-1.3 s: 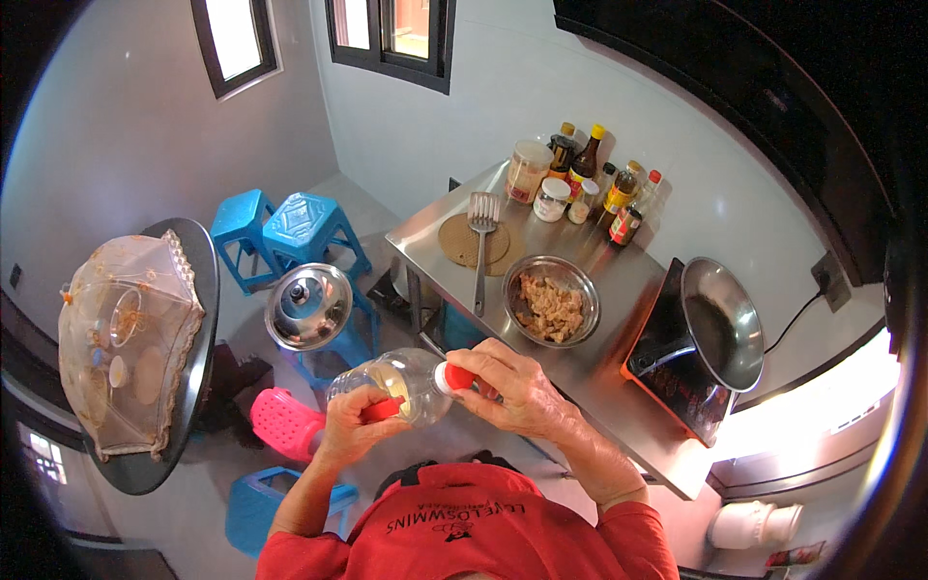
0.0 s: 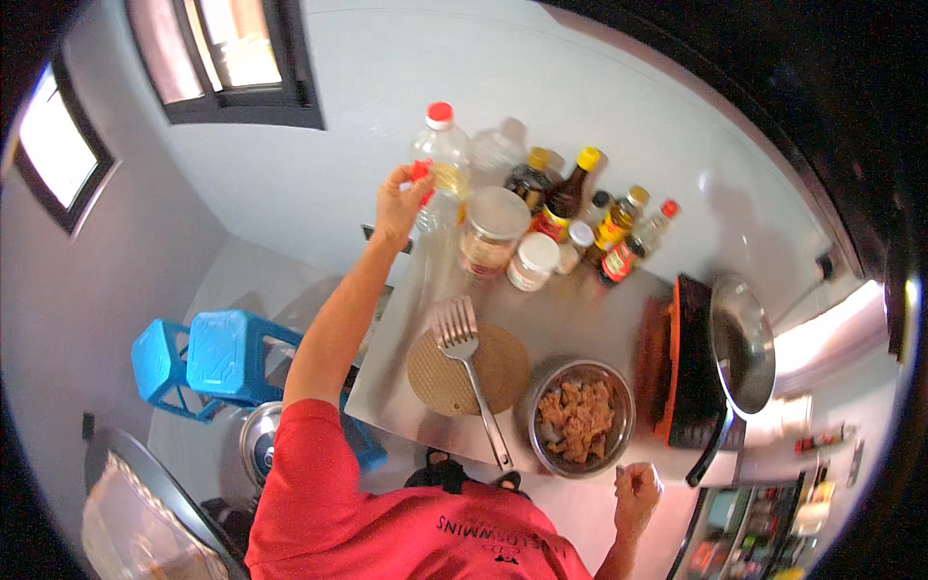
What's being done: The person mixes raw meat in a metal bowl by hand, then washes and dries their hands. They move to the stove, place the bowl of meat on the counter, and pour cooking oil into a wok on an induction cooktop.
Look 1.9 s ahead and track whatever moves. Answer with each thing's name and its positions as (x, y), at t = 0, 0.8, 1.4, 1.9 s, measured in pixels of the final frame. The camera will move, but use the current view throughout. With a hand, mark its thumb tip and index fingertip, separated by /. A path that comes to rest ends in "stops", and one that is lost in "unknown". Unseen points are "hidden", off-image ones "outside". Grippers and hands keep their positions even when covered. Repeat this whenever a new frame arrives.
clear plastic cooking oil bottle with red cap and handle: (439, 170) (462, 158) stops
left hand: (427, 178)/(425, 173) (430, 180)/(401, 159) (390, 326)/(370, 303) (608, 516)/(607, 512)
right hand: (619, 468)/(623, 478) (590, 497)/(597, 490) (614, 523)/(623, 518) outside

